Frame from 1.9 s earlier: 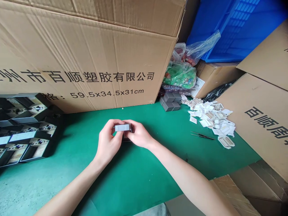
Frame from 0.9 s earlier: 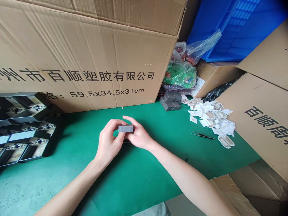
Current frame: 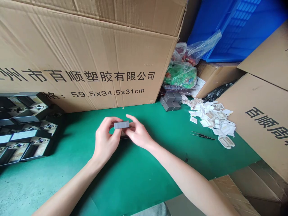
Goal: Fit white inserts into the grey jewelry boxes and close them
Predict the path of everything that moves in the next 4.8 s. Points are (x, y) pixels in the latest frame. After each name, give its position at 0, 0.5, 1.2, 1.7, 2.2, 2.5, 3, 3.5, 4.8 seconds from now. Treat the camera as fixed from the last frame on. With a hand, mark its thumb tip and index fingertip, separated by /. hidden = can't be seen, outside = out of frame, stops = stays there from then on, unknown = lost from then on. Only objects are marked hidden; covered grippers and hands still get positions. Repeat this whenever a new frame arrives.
white lid insert: (194, 119) (194, 119) (194, 119) (194, 119) (194, 119) (194, 119) (194, 119) hidden (133, 123)
left hand: (120, 126)/(122, 123) (121, 127)/(125, 124) (125, 128)/(126, 125) (126, 128)/(126, 125) (122, 123)/(122, 120) (121, 120)/(121, 120) (112, 115)/(122, 117) (115, 116)/(123, 118) (112, 115)/(120, 115)
right hand: (124, 131)/(125, 115) (128, 129)/(124, 117) (127, 131)/(123, 120) (126, 131)/(122, 120) (127, 127)/(125, 116) (162, 111)/(157, 110) (178, 115)/(181, 109) (178, 115)/(177, 111) (137, 117)/(136, 118)

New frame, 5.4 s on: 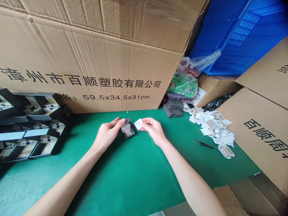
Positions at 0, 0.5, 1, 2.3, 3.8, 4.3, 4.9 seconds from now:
grey hinged jewelry box: (127, 128) (126, 131) (126, 125) (131, 126) (136, 129) (138, 131) (135, 131)
white lid insert: (139, 124) (141, 123) (140, 123) (138, 124) (145, 126) (146, 126) (144, 122)
left hand: (124, 121)/(126, 123) (124, 120)/(125, 128) (122, 118)/(123, 117) (134, 132)/(131, 121) (136, 139)/(136, 124) (140, 139)/(140, 126) (133, 127)/(134, 125)
right hand: (141, 123)/(141, 121) (141, 124)/(140, 121) (141, 125)/(141, 120) (139, 126)/(137, 122) (139, 127)/(138, 125) (144, 129)/(141, 128) (138, 126)/(137, 117)

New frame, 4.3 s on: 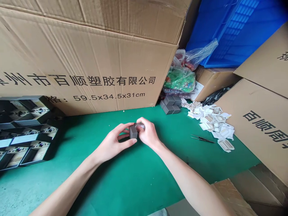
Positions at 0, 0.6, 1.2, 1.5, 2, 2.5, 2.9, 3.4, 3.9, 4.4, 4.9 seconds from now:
grey hinged jewelry box: (135, 131) (131, 131) (126, 123) (126, 123) (128, 123) (127, 123) (117, 120) (119, 122) stops
white lid insert: (140, 126) (134, 122) (127, 118) (128, 118) (129, 118) (129, 119) (121, 115) (123, 115) (123, 116) (120, 117) hidden
white padded insert with flap: hidden hidden hidden hidden hidden (210, 113) (136, 120) (132, 124) (132, 124) (132, 124) (129, 126)
left hand: (136, 139)/(136, 125) (128, 127)/(130, 124) (122, 123)/(124, 120) (122, 123)/(124, 120) (123, 123)/(125, 121) (123, 122)/(127, 122) (114, 118)/(119, 116) (116, 119)/(120, 118) (116, 118)/(121, 118) (118, 120)/(123, 117) (118, 119)/(124, 117)
right hand: (141, 128)/(138, 127) (134, 126)/(133, 116) (165, 114)/(163, 105) (181, 113)/(179, 106) (209, 121)/(207, 116) (204, 110)/(203, 110) (138, 118)/(138, 120) (136, 121)/(132, 121) (136, 121)/(133, 121) (136, 120)/(134, 120) (134, 126)/(129, 119)

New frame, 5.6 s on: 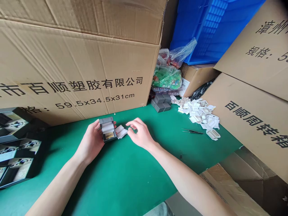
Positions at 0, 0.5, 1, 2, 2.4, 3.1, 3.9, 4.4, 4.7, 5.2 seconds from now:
grey hinged jewelry box: (108, 129) (107, 131) (109, 132) (118, 127) (120, 127) (121, 127) (119, 126) stops
left hand: (101, 120)/(112, 120) (99, 120)/(111, 120) (102, 121)/(113, 121) (114, 130)/(116, 124) (116, 131)/(120, 124) (117, 134)/(120, 122) (114, 127)/(120, 122) (112, 126)/(118, 122) (116, 130)/(122, 124) (117, 130)/(120, 122)
right hand: (130, 129)/(126, 127) (123, 139)/(122, 136) (124, 139)/(123, 136) (121, 138)/(120, 133) (120, 138)/(118, 134) (118, 138)/(116, 134) (119, 137)/(117, 131) (124, 132)/(122, 132) (124, 133)/(122, 133) (124, 131)/(121, 132)

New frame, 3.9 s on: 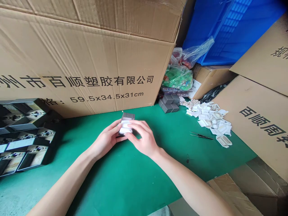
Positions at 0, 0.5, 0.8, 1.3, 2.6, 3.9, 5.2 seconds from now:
left hand: (122, 123)/(128, 119) (121, 122)/(127, 119) (125, 126)/(130, 121) (126, 127)/(129, 119) (126, 126)/(129, 118) (126, 130)/(128, 117) (129, 131)/(129, 119)
right hand: (127, 134)/(126, 127) (132, 129)/(130, 129) (132, 130)/(130, 130) (132, 128)/(129, 129) (130, 130)/(130, 130) (131, 132)/(129, 130) (131, 127)/(132, 127)

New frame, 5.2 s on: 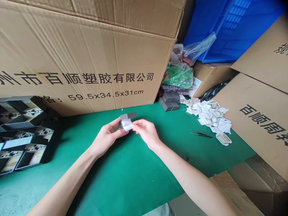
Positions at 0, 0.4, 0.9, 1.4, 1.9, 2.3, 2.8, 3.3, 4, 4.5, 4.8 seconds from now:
left hand: (128, 129)/(128, 117) (127, 128)/(128, 117) (127, 128)/(129, 118) (129, 132)/(131, 119) (129, 131)/(130, 117) (128, 131)/(128, 118) (125, 130)/(125, 117) stops
right hand: (131, 125)/(132, 125) (130, 128)/(129, 126) (130, 129)/(129, 129) (130, 130)/(128, 131) (133, 129)/(129, 130) (132, 129)/(128, 129) (130, 130)/(127, 131) (128, 132)/(126, 132) (127, 132)/(126, 133) (128, 131)/(127, 132) (127, 133)/(126, 134)

